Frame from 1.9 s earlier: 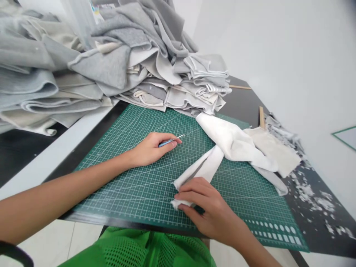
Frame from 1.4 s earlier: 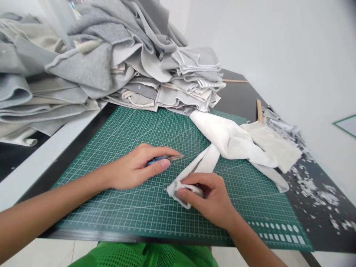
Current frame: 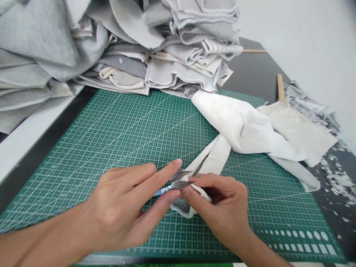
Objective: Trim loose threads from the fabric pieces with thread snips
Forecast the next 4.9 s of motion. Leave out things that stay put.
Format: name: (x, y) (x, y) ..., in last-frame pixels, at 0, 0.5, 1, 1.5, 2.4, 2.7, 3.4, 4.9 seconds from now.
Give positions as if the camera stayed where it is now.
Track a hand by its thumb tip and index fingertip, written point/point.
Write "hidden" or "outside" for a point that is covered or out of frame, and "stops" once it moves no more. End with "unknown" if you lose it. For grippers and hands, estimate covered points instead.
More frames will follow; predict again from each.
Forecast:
blue thread snips: (175, 184) (178, 182) (179, 182) (174, 183) (166, 181) (133, 159) (149, 160) outside
white fabric piece with gray lining: (231, 136) (233, 135) (235, 136) (238, 138) (243, 138) (243, 138) (247, 140) (258, 135)
left hand: (171, 189)/(179, 165) (166, 189)/(177, 169) (169, 188)/(183, 171) (169, 189)/(183, 173) (159, 185)/(177, 165) (162, 176)/(175, 146) (182, 171)/(176, 175) outside
right hand: (182, 188)/(185, 188) (181, 186)/(186, 190) (181, 185)/(185, 190) (181, 186)/(182, 190) (180, 188)/(181, 187) (177, 190)/(179, 188) (176, 191)/(175, 189) (178, 211)/(175, 208)

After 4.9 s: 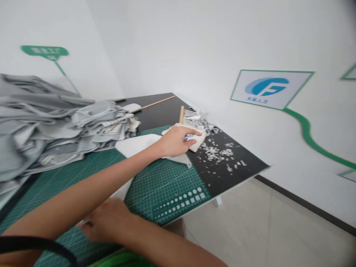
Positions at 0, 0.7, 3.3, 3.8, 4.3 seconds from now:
blue thread snips: (189, 136) (61, 191) hidden (60, 238) (57, 241)
white fabric piece with gray lining: (137, 154) (96, 163) (100, 166) stops
left hand: (197, 142)/(199, 137) (66, 188)/(86, 185) unknown
right hand: (78, 220)/(80, 221) (73, 223)/(46, 229) (65, 220)/(69, 229) (68, 219)/(69, 229) (70, 215)/(71, 228)

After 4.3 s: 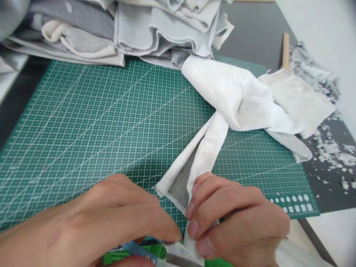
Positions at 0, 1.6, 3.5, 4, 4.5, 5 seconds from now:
blue thread snips: (161, 254) outside outside outside hidden (174, 149)
white fabric piece with gray lining: (229, 113) (231, 114) hidden hidden (242, 131) (270, 114)
left hand: (157, 262)/(176, 238) outside/(172, 247) outside outside unknown
right hand: (206, 242)/(202, 259) (205, 259)/(207, 258) unknown

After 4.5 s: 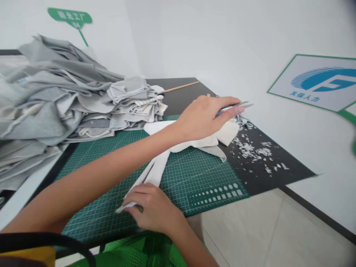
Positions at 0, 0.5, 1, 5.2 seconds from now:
blue thread snips: (234, 107) (127, 167) (126, 174) hidden
white fabric piece with gray lining: (166, 152) (156, 143) (142, 146) (151, 151)
left hand: (238, 114)/(239, 110) (121, 171)/(131, 166) (122, 178)/(129, 169) (124, 218)/(121, 232)
right hand: (125, 208)/(122, 211) (130, 204)/(117, 208) (135, 203)/(116, 206) unknown

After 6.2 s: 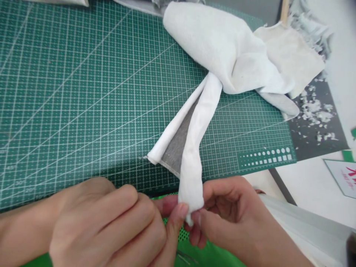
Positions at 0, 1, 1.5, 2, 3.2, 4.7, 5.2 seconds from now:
blue thread snips: (184, 259) (181, 255) (180, 254) (179, 256) hidden outside outside
white fabric piece with gray lining: (221, 76) (224, 75) (226, 74) (223, 74) (222, 73) (250, 67) (240, 67)
right hand: (183, 216)/(183, 225) (215, 206)/(216, 216) unknown

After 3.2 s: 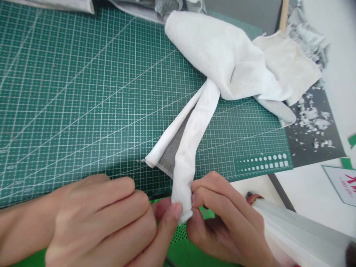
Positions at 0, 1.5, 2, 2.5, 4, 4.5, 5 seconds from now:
white fabric piece with gray lining: (219, 82) (244, 78) (235, 76) (234, 79) stops
left hand: (167, 196)/(165, 221) (167, 207)/(182, 206) (174, 204)/(170, 216) (176, 205)/(166, 218) (171, 206)/(169, 212) (164, 214)/(170, 211) (165, 222)/(173, 215)

